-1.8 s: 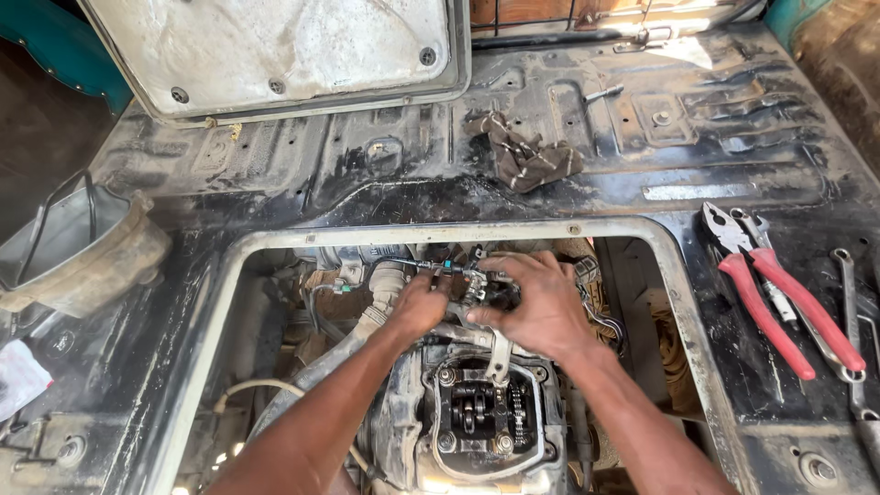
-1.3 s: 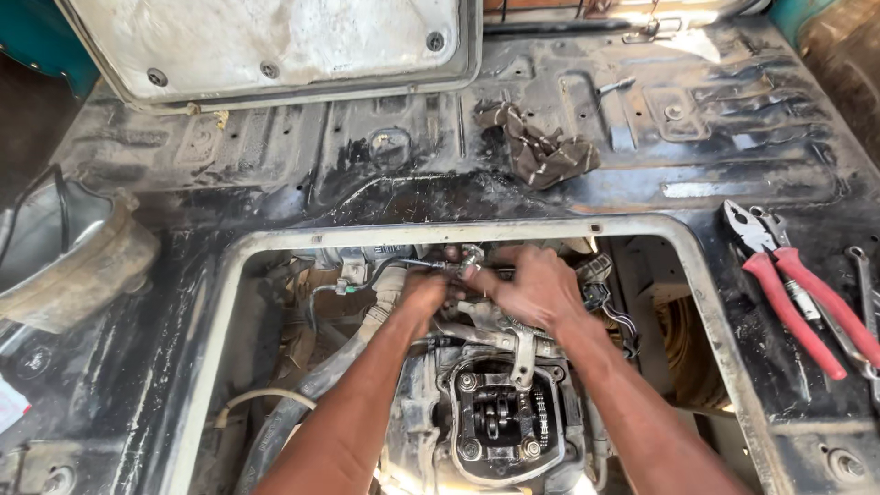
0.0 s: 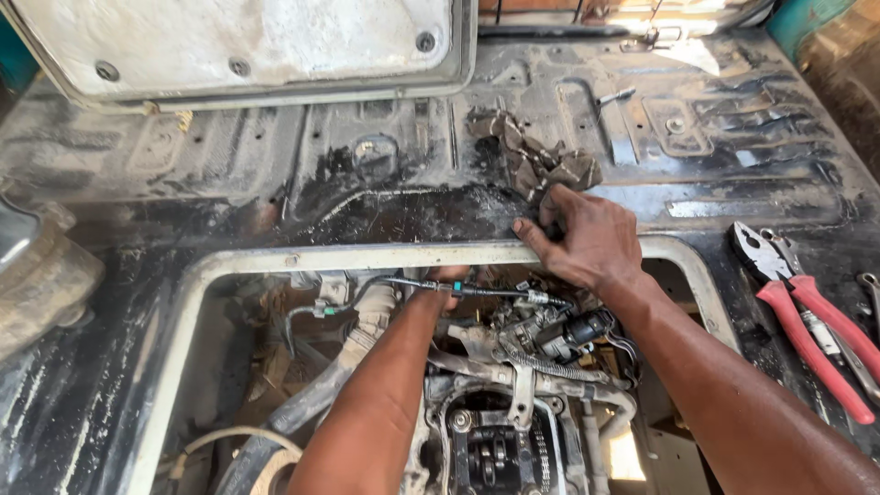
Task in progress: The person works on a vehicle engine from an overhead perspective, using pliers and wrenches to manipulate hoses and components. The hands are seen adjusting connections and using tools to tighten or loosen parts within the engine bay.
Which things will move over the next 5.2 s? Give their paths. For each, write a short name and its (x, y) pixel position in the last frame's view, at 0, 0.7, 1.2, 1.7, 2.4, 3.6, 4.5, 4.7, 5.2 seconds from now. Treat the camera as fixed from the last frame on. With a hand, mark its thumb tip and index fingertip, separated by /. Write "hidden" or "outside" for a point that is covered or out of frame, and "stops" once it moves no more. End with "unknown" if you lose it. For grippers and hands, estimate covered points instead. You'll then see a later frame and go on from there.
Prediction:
left hand: (484, 221)/(477, 208) (485, 248)/(482, 246) (478, 246)/(475, 246) (481, 244)/(485, 251) (488, 252)/(491, 254) (478, 241)/(494, 269) (499, 282)/(500, 287) (502, 282)/(506, 286) (456, 342)/(454, 332)

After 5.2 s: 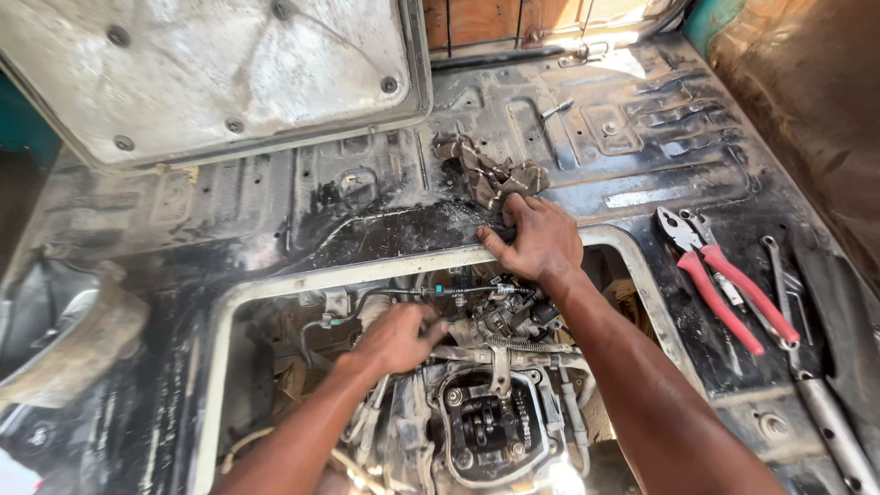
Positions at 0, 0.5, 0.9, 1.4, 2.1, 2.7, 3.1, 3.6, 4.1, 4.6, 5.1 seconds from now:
red-handled pliers: (707, 267) (675, 253) (551, 337) (433, 339) (430, 318) (411, 337) (402, 330) (391, 329) (472, 380) (581, 189) (587, 185)
left hand: (442, 324)/(441, 317) (400, 266)/(387, 220) (400, 269)/(392, 220) (394, 271)/(386, 220) (396, 270)/(387, 221) (397, 270)/(387, 219) (396, 270)/(388, 220) (395, 269)/(387, 219) (393, 267)/(385, 218) (394, 267)/(386, 216) (401, 329)/(404, 324)
right hand: (483, 231)/(513, 219) (670, 281)/(706, 270) (573, 327)/(532, 327) (451, 352)/(416, 324) (457, 313)/(419, 300) (407, 339)/(392, 325) (406, 326)/(390, 321) (374, 339)/(383, 318) (454, 436)/(452, 402) (575, 220)/(595, 190) (524, 205)/(541, 204)

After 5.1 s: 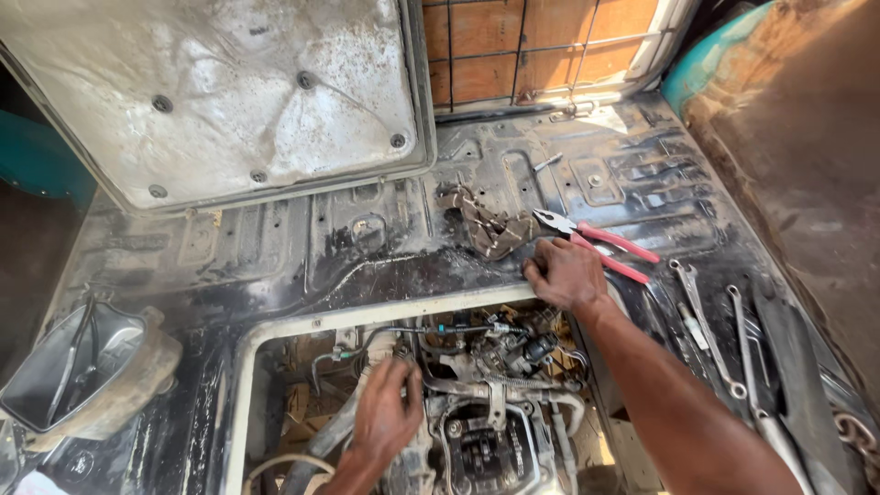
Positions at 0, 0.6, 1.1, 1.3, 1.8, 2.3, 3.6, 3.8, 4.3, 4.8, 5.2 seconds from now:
left hand: (412, 375)/(414, 370) (440, 315)/(445, 318) (439, 318)/(450, 324) (454, 325)/(453, 325) (443, 347)/(435, 353) (444, 335)/(438, 344) (435, 270)/(449, 265) (434, 268)/(449, 262) (434, 266)/(450, 264) (436, 302)/(449, 304) (425, 269)/(445, 265)

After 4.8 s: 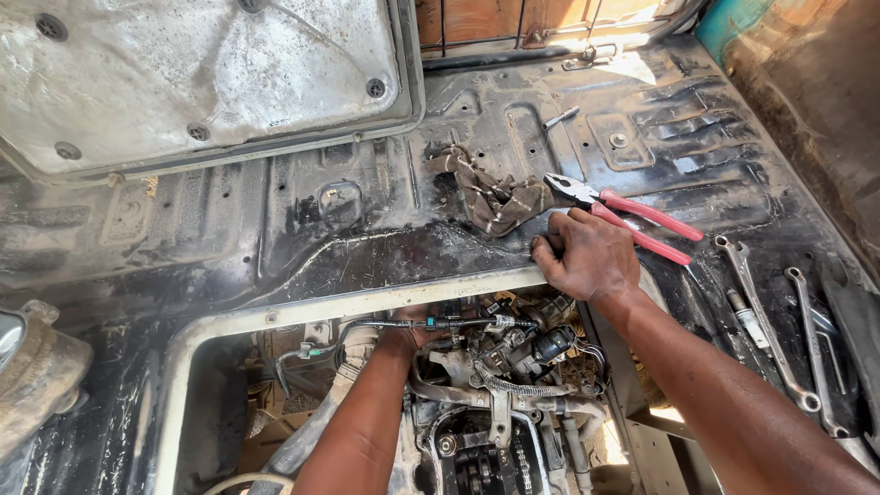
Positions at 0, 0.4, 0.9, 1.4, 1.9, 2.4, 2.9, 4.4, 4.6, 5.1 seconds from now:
left hand: (429, 281)/(443, 284) (414, 242)/(439, 237) (425, 286)/(427, 289) (415, 281)/(419, 282) (394, 285)/(399, 283) (402, 277)/(414, 275) (402, 256)/(415, 245) (421, 284)/(424, 289) (421, 288)/(425, 292) (422, 359)/(404, 381)

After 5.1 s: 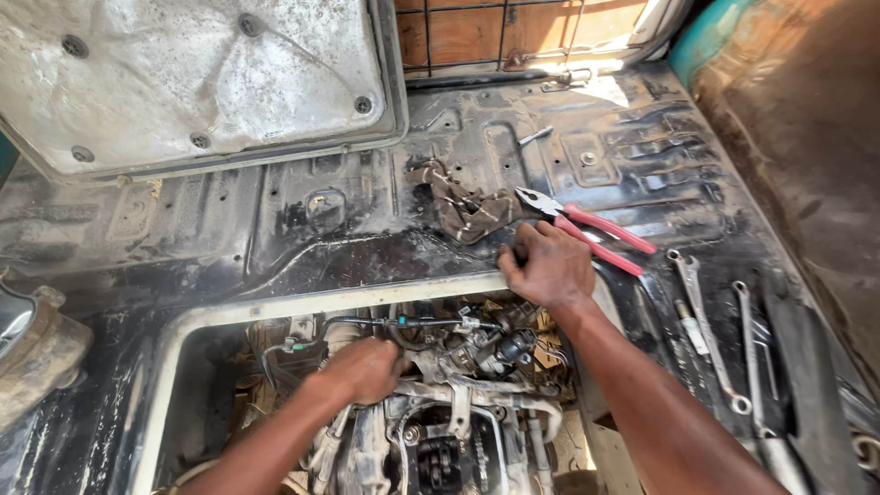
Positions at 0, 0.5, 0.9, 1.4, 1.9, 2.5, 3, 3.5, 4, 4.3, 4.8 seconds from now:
left hand: (404, 357)/(387, 377) (446, 282)/(418, 268) (447, 283)/(425, 266) (452, 283)/(432, 265) (451, 279)/(430, 261) (450, 276)/(430, 260) stops
right hand: (503, 251)/(524, 257) (559, 327)/(562, 336) (534, 307)/(527, 316) (501, 296)/(492, 303) (500, 300)/(491, 308) (502, 310)/(493, 316) (499, 310)/(490, 317) (500, 313)/(492, 319) (498, 308)/(490, 314) (499, 311)/(490, 317) (505, 333)/(497, 339)

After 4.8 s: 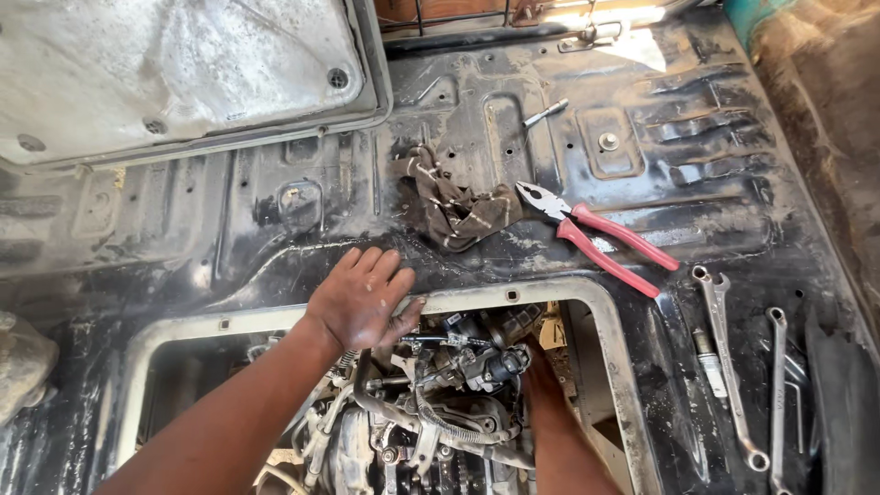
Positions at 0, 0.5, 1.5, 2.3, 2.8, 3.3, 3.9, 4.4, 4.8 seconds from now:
right hand: (505, 330)/(496, 334) (508, 337)/(500, 341) (505, 341)/(497, 344) (514, 330)/(506, 333) (553, 343)/(557, 339) (786, 404)/(807, 386) (761, 374)/(790, 359) (528, 337)/(533, 327) (505, 298)/(506, 287)

